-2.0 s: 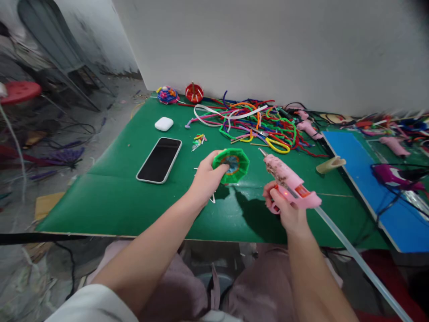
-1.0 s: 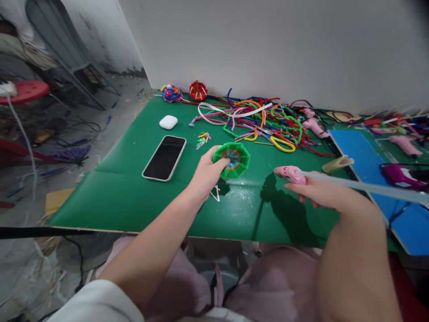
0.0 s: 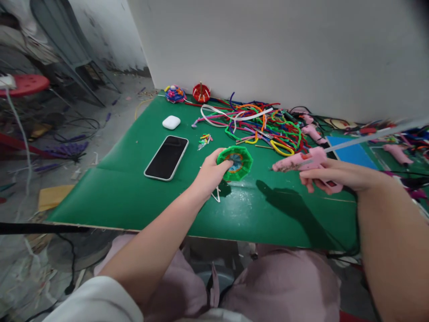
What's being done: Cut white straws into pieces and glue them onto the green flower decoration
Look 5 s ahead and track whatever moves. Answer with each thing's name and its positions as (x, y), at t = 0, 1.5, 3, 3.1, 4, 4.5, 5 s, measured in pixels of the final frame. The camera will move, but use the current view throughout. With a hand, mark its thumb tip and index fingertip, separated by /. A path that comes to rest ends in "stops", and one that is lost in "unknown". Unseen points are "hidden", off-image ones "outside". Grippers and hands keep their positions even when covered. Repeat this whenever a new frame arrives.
green pipe-cleaner flower decoration: (235, 163) (239, 165) (241, 168) stops
pink hot glue gun with long glue stick: (303, 163) hidden (272, 191) (272, 191) (271, 191) (273, 191) (275, 191)
left hand: (234, 161)/(235, 154) (237, 163)/(240, 155) (241, 167)/(244, 159) (241, 167)/(244, 159) (243, 168)/(245, 160) (242, 166)/(245, 161) (236, 170)/(244, 161)

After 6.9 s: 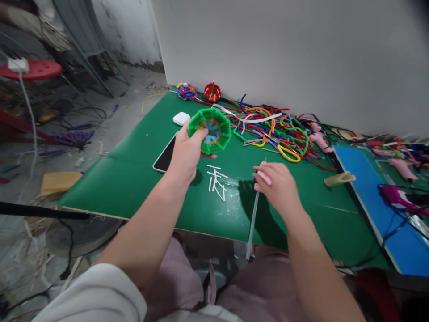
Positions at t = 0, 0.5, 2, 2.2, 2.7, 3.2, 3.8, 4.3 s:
green pipe-cleaner flower decoration: (210, 131) (211, 130) (212, 128) (212, 128) (224, 141) (236, 154) (248, 161) (252, 164)
short white straw piece: hidden hidden hidden (212, 173) (241, 189) (252, 186) (258, 183) (265, 179)
left hand: (210, 129)/(210, 121) (208, 128)/(208, 120) (208, 127)/(210, 118) (208, 127)/(210, 119) (223, 138)/(224, 130) (235, 150)/(236, 142) (243, 162)/(250, 151) (244, 168)/(256, 153)
right hand: (255, 175)/(254, 170) (217, 176)/(219, 178) (208, 187)/(210, 191) (213, 174)/(211, 176) (237, 178)/(237, 175) (253, 188)/(253, 179) (260, 184)/(258, 183) (268, 181)/(267, 177)

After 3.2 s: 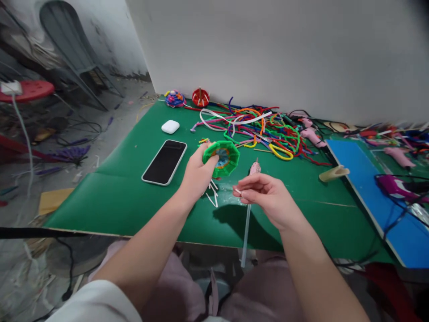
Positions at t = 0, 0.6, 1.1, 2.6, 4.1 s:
green pipe-cleaner flower decoration: (222, 158) (234, 165) (236, 168) (242, 172) hidden
short white straw piece: (238, 191) (245, 187) (249, 183) (253, 179) (253, 179)
left hand: (219, 155)/(221, 147) (228, 166)/(235, 154) (229, 173)/(239, 156) (233, 178)/(244, 161) unknown
right hand: (239, 193)/(240, 183) (246, 188)/(244, 187) (252, 184)/(251, 181) (254, 181)/(254, 189) (254, 181)/(254, 184)

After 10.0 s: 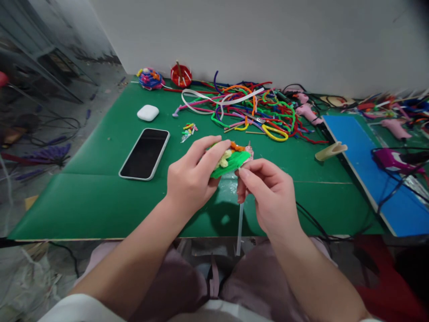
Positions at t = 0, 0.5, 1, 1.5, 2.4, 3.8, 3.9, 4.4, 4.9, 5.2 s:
green pipe-cleaner flower decoration: (228, 158) (227, 158) (219, 155) (210, 151) (212, 152) (218, 156) stops
short white straw piece: (239, 169) (240, 170) (233, 178) (222, 174) (224, 175) (228, 179) (228, 180) (227, 180) hidden hidden
left hand: (217, 165)/(231, 144) (217, 163)/(230, 144) (208, 159)/(228, 136) (195, 152)/(218, 127) (201, 154)/(218, 130) (215, 161)/(228, 138) (216, 161)/(229, 138) (217, 161)/(228, 138) (219, 162)/(230, 140) (222, 164)/(233, 139)
right hand: (240, 170)/(240, 177) (242, 169)/(238, 175) (246, 163)/(227, 178) (233, 164)/(219, 178) (224, 181)/(224, 179) (228, 179)/(230, 180) (229, 180)/(231, 178) (229, 181)/(230, 179) (229, 181)/(231, 181) (229, 180)/(232, 182)

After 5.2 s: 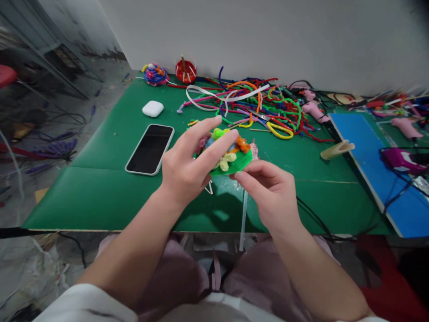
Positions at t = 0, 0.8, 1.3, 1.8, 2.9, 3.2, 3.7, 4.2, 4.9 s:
green pipe-cleaner flower decoration: (226, 152) (225, 152) (227, 153) (227, 153) (227, 153) (223, 150) (215, 145) (210, 142) (218, 140)
short white straw piece: hidden hidden hidden hidden hidden (233, 172) (226, 173) (221, 172) (223, 164)
left hand: (228, 159)/(241, 134) (227, 158)/(239, 136) (229, 162)/(240, 140) (230, 161)/(243, 139) (226, 162)/(240, 137) (211, 151)/(235, 131) (203, 148)/(225, 124) (199, 147)/(214, 117) (215, 145)/(215, 117)
right hand: (236, 175)/(238, 177) (235, 175)/(237, 178) (236, 176)/(239, 181) (238, 176)/(239, 181) (238, 176)/(238, 179) (231, 180)/(232, 180) (221, 184)/(225, 198) (228, 189)/(226, 203) (241, 175)/(231, 176)

